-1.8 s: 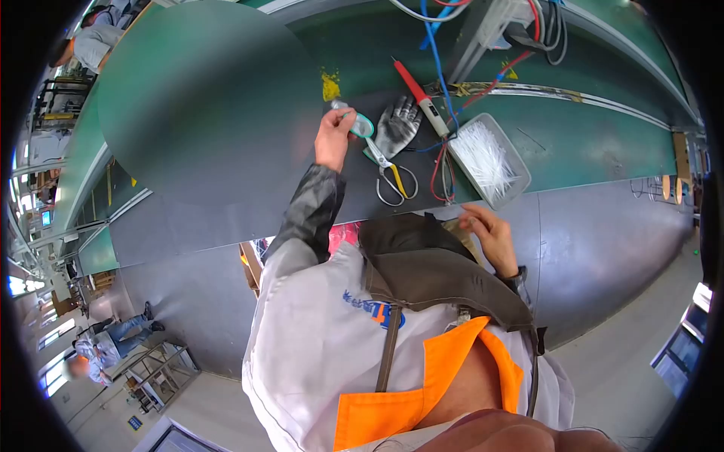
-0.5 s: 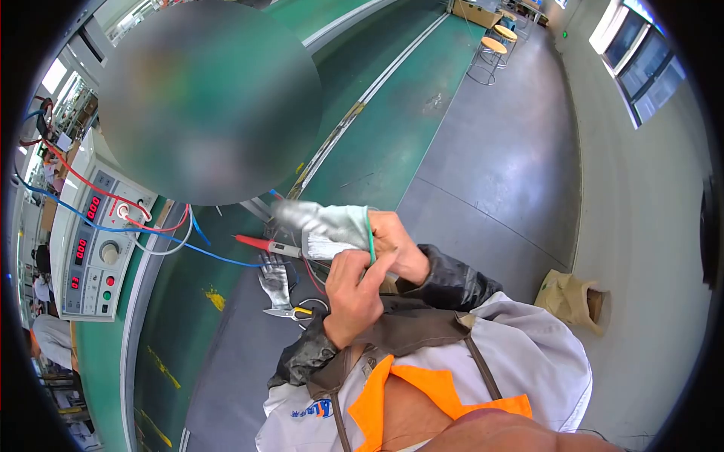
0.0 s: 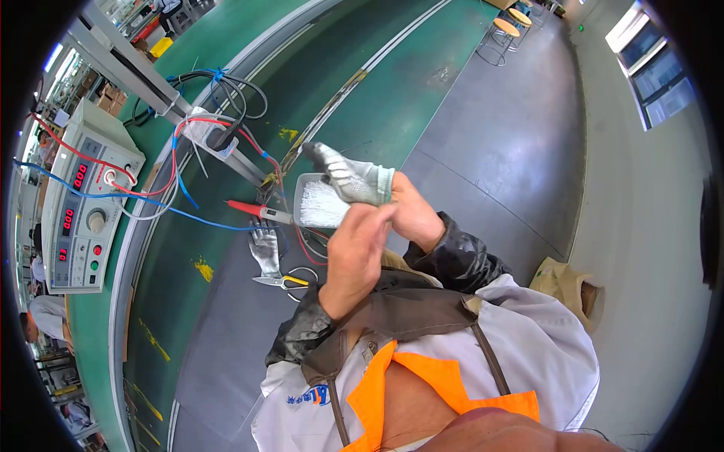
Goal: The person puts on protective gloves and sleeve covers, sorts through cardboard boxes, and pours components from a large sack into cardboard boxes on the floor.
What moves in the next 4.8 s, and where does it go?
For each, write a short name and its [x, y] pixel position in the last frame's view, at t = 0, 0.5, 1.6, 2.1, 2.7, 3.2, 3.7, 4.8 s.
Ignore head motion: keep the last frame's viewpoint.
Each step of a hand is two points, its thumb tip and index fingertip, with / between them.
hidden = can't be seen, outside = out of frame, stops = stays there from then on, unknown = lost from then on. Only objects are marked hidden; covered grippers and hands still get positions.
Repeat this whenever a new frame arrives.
gray coated work glove: [355, 177] [405, 199] [398, 208] [379, 210] [382, 209] [373, 200] [377, 200] [368, 198]
left hand: [379, 233]/[392, 208] outside outside/[377, 447] outside outside [337, 378]/[349, 366] [300, 292]/[310, 240] [273, 282]/[286, 254]
right hand: [360, 188]/[340, 169] [412, 202]/[399, 193] [402, 207]/[389, 199] [356, 190]/[343, 192] [364, 191]/[353, 193] [381, 202]/[371, 197] [386, 200]/[376, 195] [344, 144]/[331, 138]

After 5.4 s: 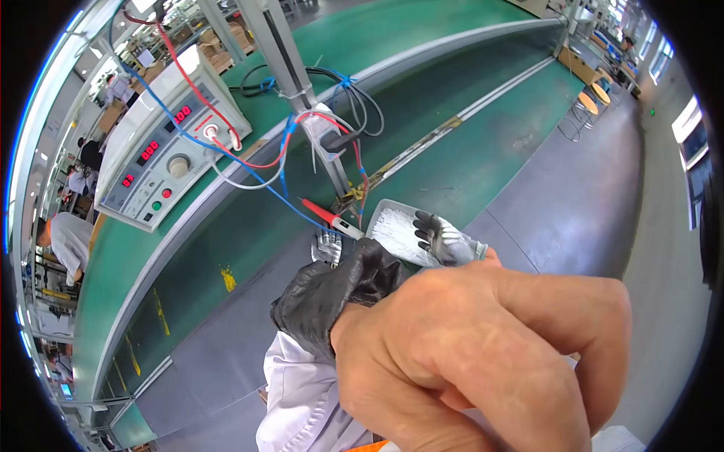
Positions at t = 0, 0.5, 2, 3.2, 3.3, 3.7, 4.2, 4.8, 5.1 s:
gray coated work glove: [448, 242] [448, 234] [441, 226] [422, 232] [421, 237] [422, 243] [431, 222] [439, 217] [436, 216]
left hand: [468, 310]/[534, 308] [492, 290]/[573, 259] [454, 269]/[451, 268] [408, 226]/[403, 233] [403, 226]/[398, 233] [403, 222]/[398, 228] [426, 229]/[422, 230] [417, 228]/[414, 225] [424, 231]/[421, 228]
right hand: [462, 246]/[450, 237] [470, 228]/[458, 216] [438, 197]/[407, 192] [413, 237]/[411, 234] [414, 244]/[414, 240] [436, 248]/[426, 246] [450, 222]/[430, 218] [438, 226]/[435, 213] [434, 228]/[431, 214]

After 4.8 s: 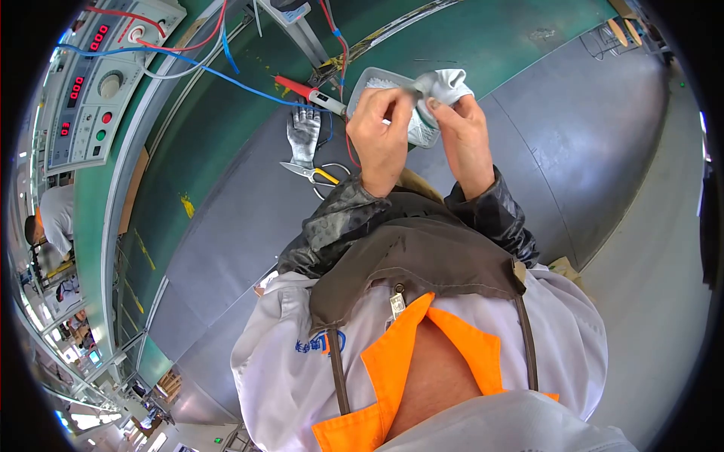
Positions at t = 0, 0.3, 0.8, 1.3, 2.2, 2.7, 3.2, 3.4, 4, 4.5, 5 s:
gray coated work glove: [441, 88] [436, 86] [445, 101] [429, 94] [432, 90] [434, 105] [425, 117] [419, 116] [430, 90] [436, 99] [445, 100]
left hand: [409, 99]/[404, 96] [419, 105]/[414, 100] [417, 105]/[413, 99] [438, 118]/[433, 109] [447, 132]/[446, 131] [381, 105]/[392, 106] [388, 102]/[399, 106] [387, 102]/[395, 107] [448, 144]/[445, 145] [442, 133]/[441, 129] [454, 141]/[473, 132]
right hand: [439, 100]/[436, 84] [432, 102]/[429, 84] [454, 103]/[444, 96] [443, 102]/[429, 91] [441, 93]/[436, 83] [458, 97]/[436, 90] [447, 109]/[430, 105] [425, 124]/[423, 121] [409, 71]/[404, 54] [417, 71]/[405, 70] [444, 70]/[431, 62]

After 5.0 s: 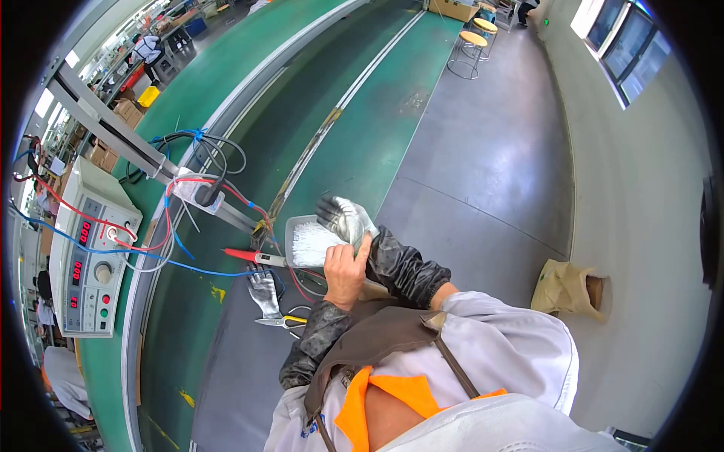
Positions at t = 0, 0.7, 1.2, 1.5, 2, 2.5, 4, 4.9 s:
gray coated work glove: [347, 219] [340, 190] [324, 210] [314, 221] [337, 277] [282, 309] [350, 380] outside
gray coated work glove: [264, 292] [264, 292] [264, 292] [264, 292] [264, 292] [259, 293] [349, 408] outside
left hand: [358, 250]/[366, 236] [353, 265]/[352, 265] [323, 252]/[317, 246] [329, 260]/[328, 258] [277, 330]/[277, 333] [272, 332]/[258, 337] [361, 429]/[351, 437] outside
right hand: [335, 197]/[323, 196] [341, 158]/[327, 152] [313, 184]/[304, 180] [305, 193]/[294, 190] [312, 277]/[304, 276] [273, 314]/[263, 314] [344, 406]/[342, 407] outside

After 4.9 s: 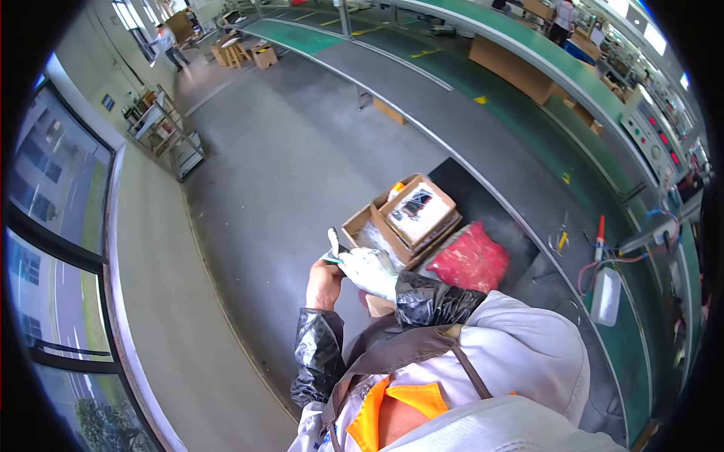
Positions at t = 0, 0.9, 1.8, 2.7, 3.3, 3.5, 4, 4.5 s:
gray coated work glove: [369, 271] [291, 137] [332, 62] [368, 31] [379, 34] [381, 36] [372, 27] [365, 25]
gray coated work glove: [334, 246] [276, 119] [333, 54] [384, 32] [387, 37] [389, 36] [376, 24] [371, 18]
left hand: [337, 266]/[342, 253] [287, 130]/[291, 132] [346, 52]/[350, 54] [395, 33]/[401, 32] [397, 36]/[405, 41] [397, 35]/[404, 38] [380, 23]/[386, 23] [373, 13]/[382, 17]
right hand: [345, 268]/[345, 263] [277, 131]/[280, 131] [323, 58]/[326, 59] [366, 28]/[368, 29] [377, 31]/[379, 32] [378, 32]/[381, 34] [368, 25]/[371, 25] [358, 24]/[361, 24]

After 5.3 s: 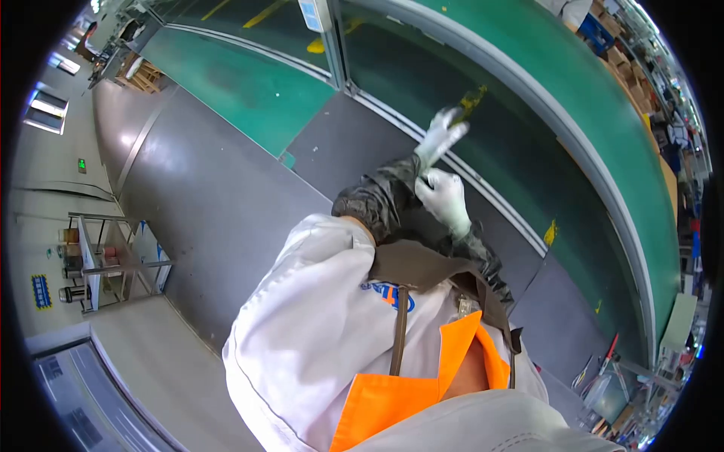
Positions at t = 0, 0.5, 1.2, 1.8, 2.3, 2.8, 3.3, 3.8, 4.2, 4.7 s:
gray coated work glove: [443, 199] [453, 205] [440, 204] [461, 210] [450, 212] [440, 212] [436, 206] [440, 226] [449, 234] [446, 235]
gray coated work glove: [441, 136] [444, 150] [439, 152] [434, 154] [442, 158] [418, 132] [424, 153] [401, 170] [392, 171] [390, 171]
left hand: [461, 126]/[455, 115] [463, 149]/[461, 145] [500, 222]/[499, 217] [444, 140]/[452, 140] [445, 132]/[459, 133] [421, 110]/[432, 106] [429, 133]/[441, 133] [415, 160]/[423, 162] [403, 158]/[414, 160] [404, 158]/[414, 164]
right hand: [415, 185]/[423, 190] [438, 180]/[443, 180] [431, 198]/[431, 193] [443, 182]/[435, 184] [435, 185]/[424, 190] [417, 192]/[413, 197] [412, 186]/[408, 191] [435, 209]/[427, 210] [455, 218]/[445, 213] [452, 218]/[445, 213]

